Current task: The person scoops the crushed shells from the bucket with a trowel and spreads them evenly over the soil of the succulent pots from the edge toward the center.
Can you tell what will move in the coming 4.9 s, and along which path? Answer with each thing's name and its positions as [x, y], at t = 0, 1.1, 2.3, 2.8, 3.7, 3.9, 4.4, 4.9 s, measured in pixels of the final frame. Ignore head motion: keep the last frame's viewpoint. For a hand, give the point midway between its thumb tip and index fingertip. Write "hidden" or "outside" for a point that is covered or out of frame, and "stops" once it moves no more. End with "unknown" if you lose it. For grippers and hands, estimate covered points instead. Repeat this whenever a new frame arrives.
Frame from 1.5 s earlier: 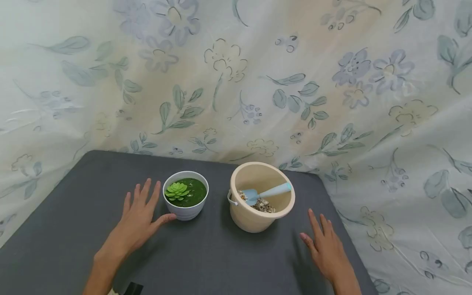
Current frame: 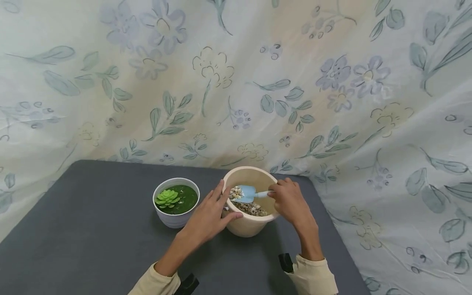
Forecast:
light blue trowel: [254, 194] [261, 192] [204, 200] [199, 199] [207, 194] [209, 192] [241, 184] [271, 190]
left hand: [237, 201] [204, 195] [167, 203] [168, 202] [164, 198] [163, 196] [163, 194] [175, 187]
right hand: [271, 195] [281, 193] [219, 196] [212, 196] [220, 186] [222, 186] [261, 180] [288, 187]

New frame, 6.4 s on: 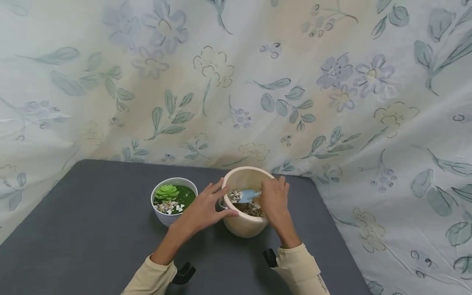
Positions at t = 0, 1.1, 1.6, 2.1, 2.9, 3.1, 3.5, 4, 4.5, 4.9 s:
light blue trowel: [253, 195] [270, 191] [263, 192] [238, 190] [199, 195] [196, 196] [198, 190] [202, 186] [239, 180] [270, 189]
left hand: [234, 200] [233, 198] [225, 195] [189, 194] [169, 198] [168, 198] [166, 198] [164, 198] [164, 198] [169, 197]
right hand: [263, 196] [290, 193] [287, 191] [260, 188] [216, 188] [211, 188] [212, 182] [217, 178] [259, 175] [286, 183]

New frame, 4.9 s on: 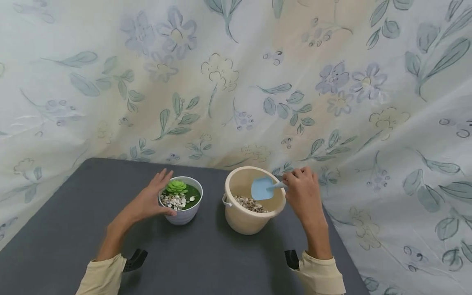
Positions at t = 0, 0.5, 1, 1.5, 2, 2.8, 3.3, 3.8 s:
light blue trowel: [271, 187] [270, 191] [261, 197] [257, 199] [252, 197] [264, 193] [272, 192] [276, 193]
left hand: [177, 193] [214, 194] [237, 200] stops
right hand: [287, 181] [278, 183] [272, 191] [267, 195] [261, 197] [277, 192] [287, 193] [294, 195]

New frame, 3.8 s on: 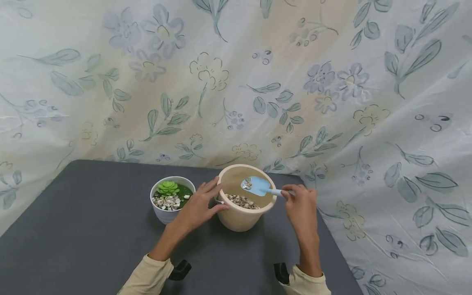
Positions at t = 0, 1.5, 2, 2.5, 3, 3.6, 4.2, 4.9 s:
light blue trowel: [268, 190] [223, 188] [203, 195] [196, 193] [194, 186] [234, 178] [263, 184] [250, 196]
left hand: [227, 197] [176, 198] [171, 201] [168, 198] [167, 198] [161, 197] [204, 184] [230, 197]
right hand: [285, 191] [240, 186] [218, 190] [208, 188] [207, 184] [251, 178] [276, 182] [259, 187]

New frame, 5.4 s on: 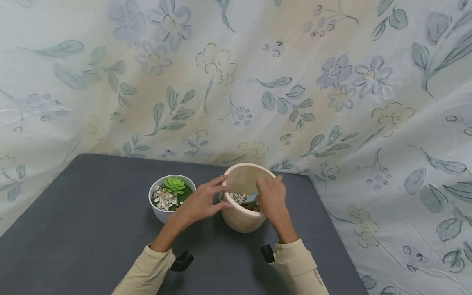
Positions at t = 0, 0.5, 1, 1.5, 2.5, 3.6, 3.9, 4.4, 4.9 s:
light blue trowel: [252, 197] [251, 194] [254, 192] [266, 190] [257, 184] [201, 193] [193, 196] [187, 193] [206, 182]
left hand: [234, 199] [233, 199] [233, 199] [233, 199] [200, 190] [166, 198] [167, 197] [163, 198] [158, 197]
right hand: [263, 193] [261, 194] [266, 189] [286, 189] [281, 184] [220, 186] [207, 190] [201, 189] [222, 182]

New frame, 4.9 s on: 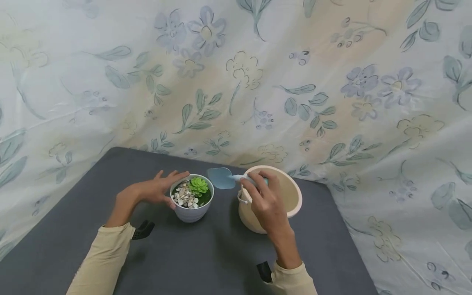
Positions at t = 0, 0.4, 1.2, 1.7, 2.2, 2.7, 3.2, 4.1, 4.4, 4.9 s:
light blue trowel: [232, 178] [270, 176] [277, 194] [271, 194] [270, 193] [274, 192] [285, 192] [270, 185] [254, 186] [230, 189]
left hand: [184, 191] [181, 189] [256, 196] [256, 198] [255, 198] [254, 197] [252, 195] [198, 190] [189, 194] [185, 196]
right hand: [247, 179] [287, 179] [289, 190] [282, 192] [280, 195] [288, 193] [304, 196] [290, 189] [273, 188] [248, 189]

